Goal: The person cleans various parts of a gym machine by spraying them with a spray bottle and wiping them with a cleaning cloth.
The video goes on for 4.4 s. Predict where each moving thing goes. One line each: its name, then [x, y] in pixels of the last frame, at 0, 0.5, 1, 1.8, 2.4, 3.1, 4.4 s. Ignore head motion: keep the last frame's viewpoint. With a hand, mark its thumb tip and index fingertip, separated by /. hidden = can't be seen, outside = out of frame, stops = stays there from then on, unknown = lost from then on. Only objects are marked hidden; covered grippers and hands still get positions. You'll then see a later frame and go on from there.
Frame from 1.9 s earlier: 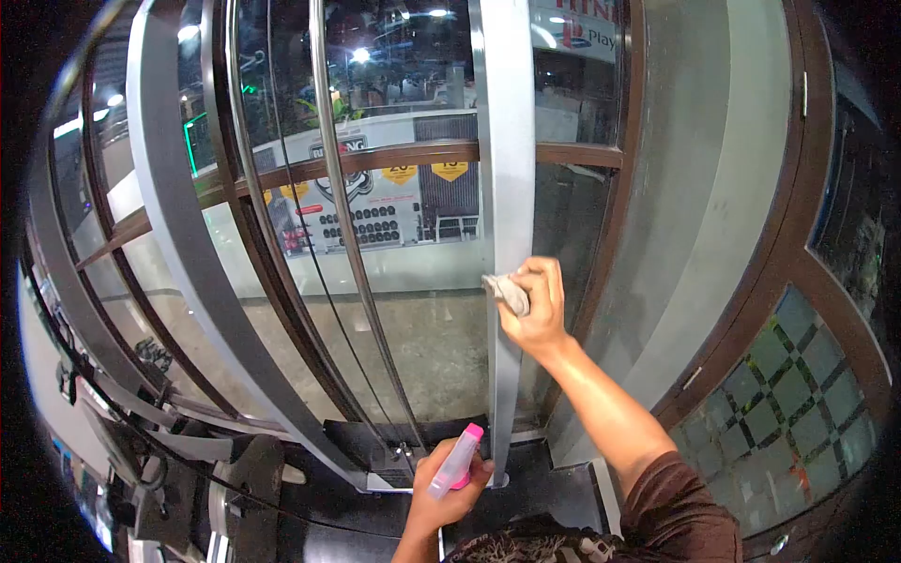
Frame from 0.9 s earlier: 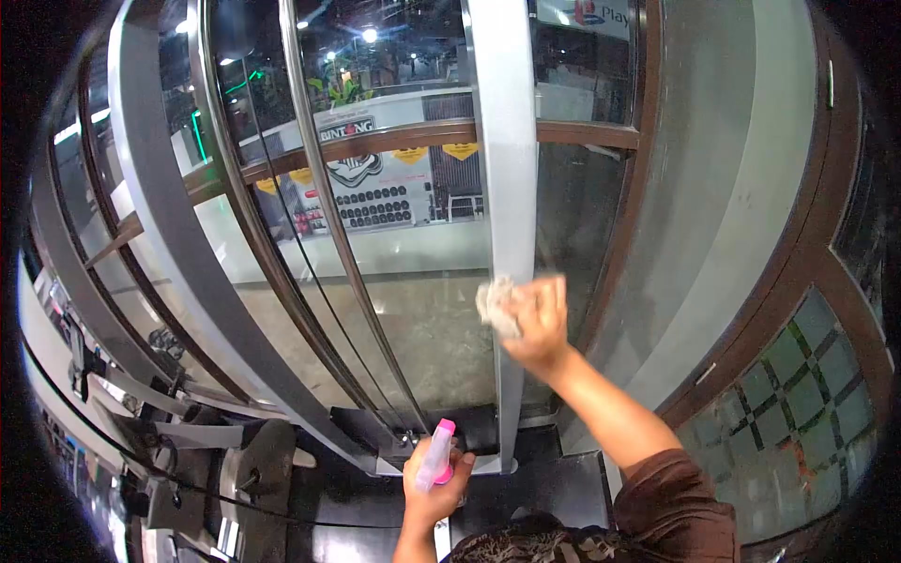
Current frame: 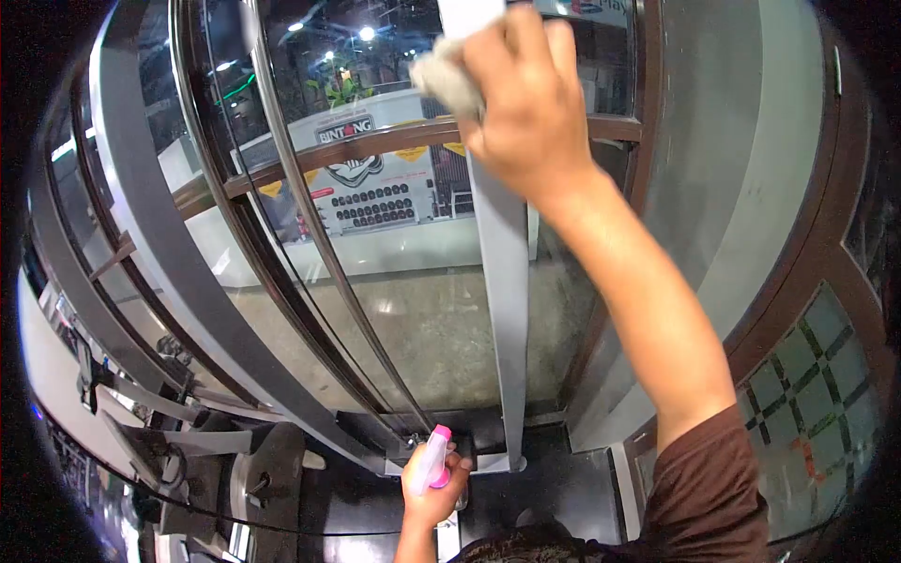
clear spray bottle with pink nozzle: [435, 466] [414, 479] [424, 480] [425, 500] [412, 493] [421, 484] [424, 494]
gray cleaning cloth: [448, 80] [504, 416] [448, 137] [499, 415] [395, 52] [486, 306] [524, 406]
left hand: [468, 462]/[450, 449] [448, 478]/[431, 461] [460, 479]/[439, 466] [451, 505]/[437, 493] [440, 497]/[426, 486] [450, 489]/[436, 475] [455, 499]/[442, 486]
right hand: [466, 93]/[460, 68] [512, 423]/[504, 420] [474, 135]/[467, 115] [508, 422]/[498, 420] [405, 1]/outside [501, 328]/[490, 319] [540, 386]/[527, 387]

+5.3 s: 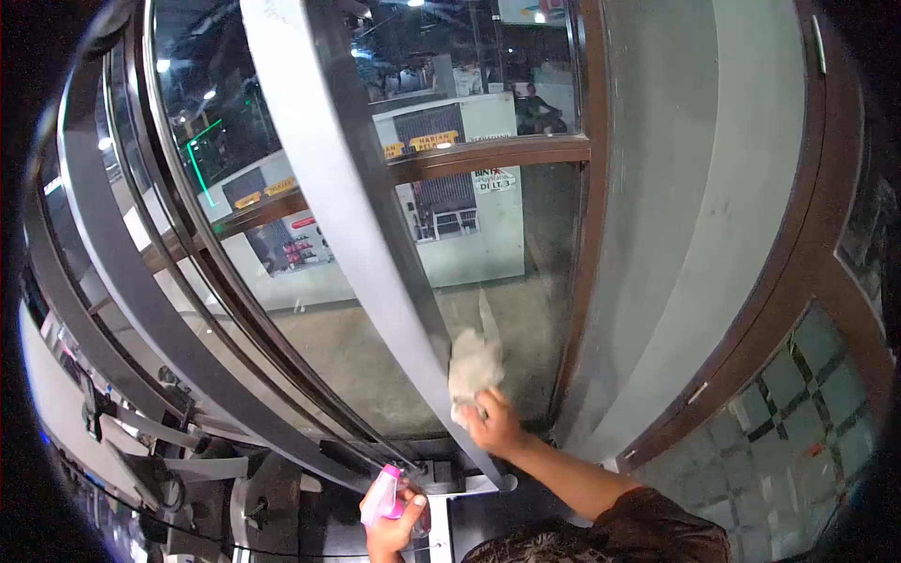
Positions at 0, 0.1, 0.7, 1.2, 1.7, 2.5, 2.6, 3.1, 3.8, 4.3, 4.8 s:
clear spray bottle with pink nozzle: [387, 498] [395, 493] [417, 492] [401, 453] [402, 124] [332, 437] [336, 462] [297, 336] [365, 326] [356, 338] [354, 333]
gray cleaning cloth: [474, 369] [481, 395] [397, 133] [458, 335] [465, 339] outside outside [419, 239] outside [340, 22] outside
left hand: [421, 500]/[403, 483] [430, 492]/[410, 475] [451, 484]/[432, 474] [458, 428]/[400, 403] [481, 143]/[401, 65] [411, 406]/[336, 371] [409, 432]/[357, 410] [358, 322]/[301, 279] [412, 331]/[350, 254] [401, 347]/[351, 264] [422, 337]/[362, 243]
right hand: [464, 409]/[472, 402] [470, 427]/[475, 419] [402, 140]/[389, 109] [458, 354]/[458, 337] [470, 344]/[468, 324] outside outside [413, 282]/[411, 243] outside [332, 49]/[341, 21] outside

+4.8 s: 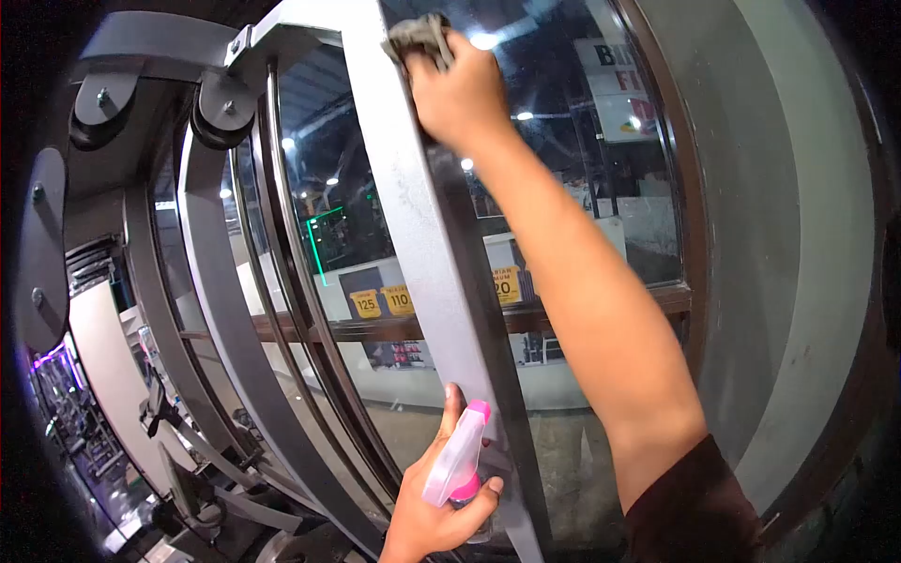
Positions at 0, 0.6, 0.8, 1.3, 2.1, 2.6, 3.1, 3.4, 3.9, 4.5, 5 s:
gray cleaning cloth: [420, 41] [528, 408] [510, 329] [458, 166] [459, 161] [479, 278] [460, 208] [448, 140] [524, 430] [479, 220] [536, 466]
left hand: [517, 478]/[480, 401] [489, 484]/[463, 405] stops
right hand: [410, 60]/[417, 49] [514, 428]/[523, 395] [495, 348]/[505, 318] [474, 194]/[455, 153] [455, 182]/[450, 152] [486, 300]/[470, 262] [457, 233]/[451, 198] [444, 171]/[442, 139] [517, 441]/[513, 422] [465, 241]/[465, 211] [529, 481]/[524, 468]

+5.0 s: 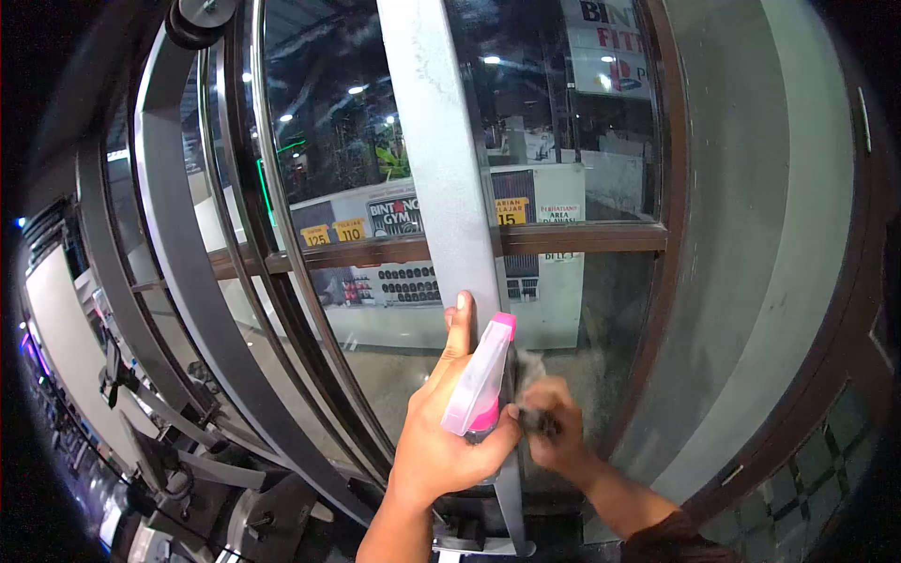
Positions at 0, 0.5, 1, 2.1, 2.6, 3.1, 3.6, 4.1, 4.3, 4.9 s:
clear spray bottle with pink nozzle: [480, 390] [476, 389] [483, 389] [503, 393] [517, 422] stops
gray cleaning cloth: [534, 400] [524, 269] [535, 435] [532, 424] [533, 396] [539, 426] [538, 423] [533, 402] [540, 486] [539, 399]
left hand: [508, 415]/[499, 333] [506, 414]/[497, 336] [503, 416]/[486, 330] [533, 406]/[503, 325] [547, 431]/[509, 354] [546, 430]/[510, 362] [546, 431]/[508, 361] [544, 434]/[511, 363] [550, 431]/[517, 363] [542, 436]/[513, 363]
right hand: [525, 417]/[522, 402] [511, 281]/[515, 250] [527, 446]/[527, 431] [529, 453]/[531, 438] [526, 407]/[534, 383] [537, 441]/[533, 424] [539, 432]/[535, 414] [539, 422]/[533, 402] [538, 491]/[535, 480] [529, 410]/[532, 387]

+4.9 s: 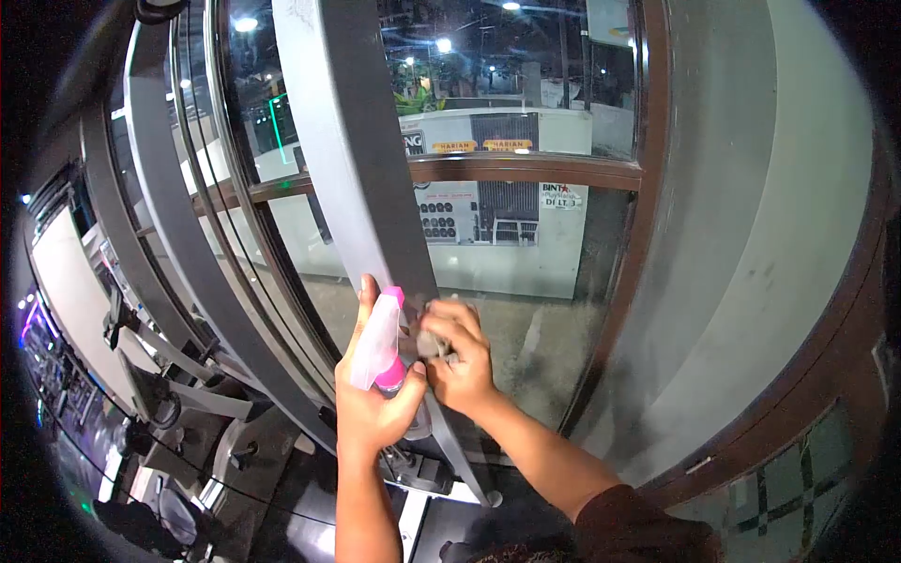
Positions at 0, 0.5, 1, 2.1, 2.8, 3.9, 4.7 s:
clear spray bottle with pink nozzle: [384, 358] [388, 359] [393, 389] [465, 487] [447, 487] [437, 486] [431, 491]
gray cleaning cloth: [435, 338] [475, 452] [436, 278] [480, 330] [480, 434] [459, 366] [475, 416]
left hand: [412, 375]/[384, 293] [416, 370]/[384, 293] [422, 402]/[391, 333] [479, 495]/[466, 490] [461, 495]/[453, 484] [456, 498]/[443, 465] [448, 502]/[436, 470]
right hand: [427, 347]/[423, 323] [471, 457]/[470, 445] [427, 288]/[431, 264] [480, 319]/[479, 304] [475, 426]/[478, 423] [451, 361]/[453, 347] [469, 405]/[470, 402]

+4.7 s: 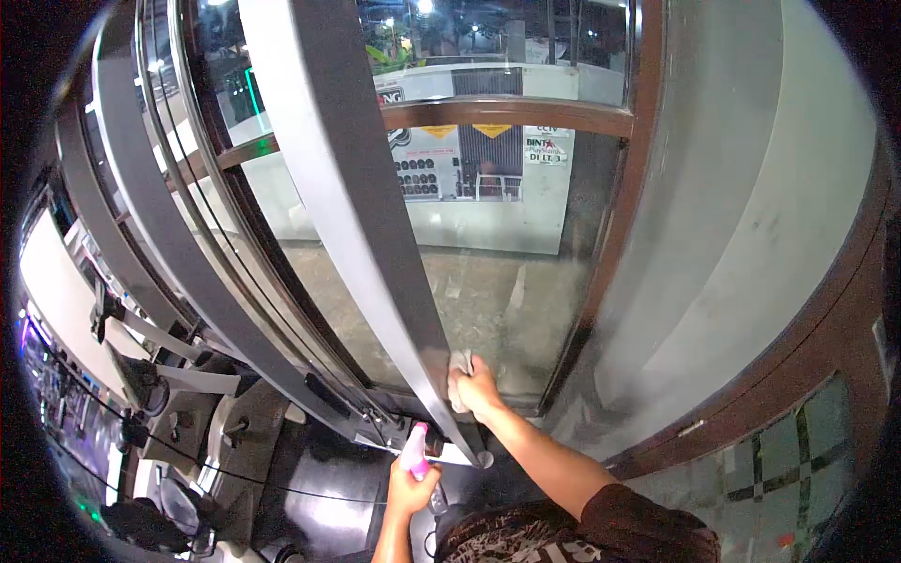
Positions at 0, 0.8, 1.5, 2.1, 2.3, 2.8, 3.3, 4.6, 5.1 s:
clear spray bottle with pink nozzle: [417, 459] [412, 465] [388, 463] [372, 471] [373, 476] [391, 471] [409, 471] [417, 475] [406, 476]
gray cleaning cloth: [459, 377] [461, 390] [466, 412] [460, 390] [465, 425] [459, 387] [479, 400] [478, 421] [468, 385]
left hand: [434, 469]/[421, 436] [430, 476]/[416, 440] [406, 473]/[401, 456] [388, 486]/[386, 457] [388, 491]/[390, 472] [406, 488]/[409, 467] [424, 485]/[426, 469] [433, 488]/[435, 473] [422, 487]/[422, 473]
right hand: [452, 366]/[453, 362] [455, 380]/[459, 374] [461, 412]/[465, 405] [455, 391]/[462, 380] [461, 422]/[464, 416] [452, 390]/[460, 377] [473, 403]/[477, 396] [471, 420]/[475, 414] [464, 389]/[469, 378]

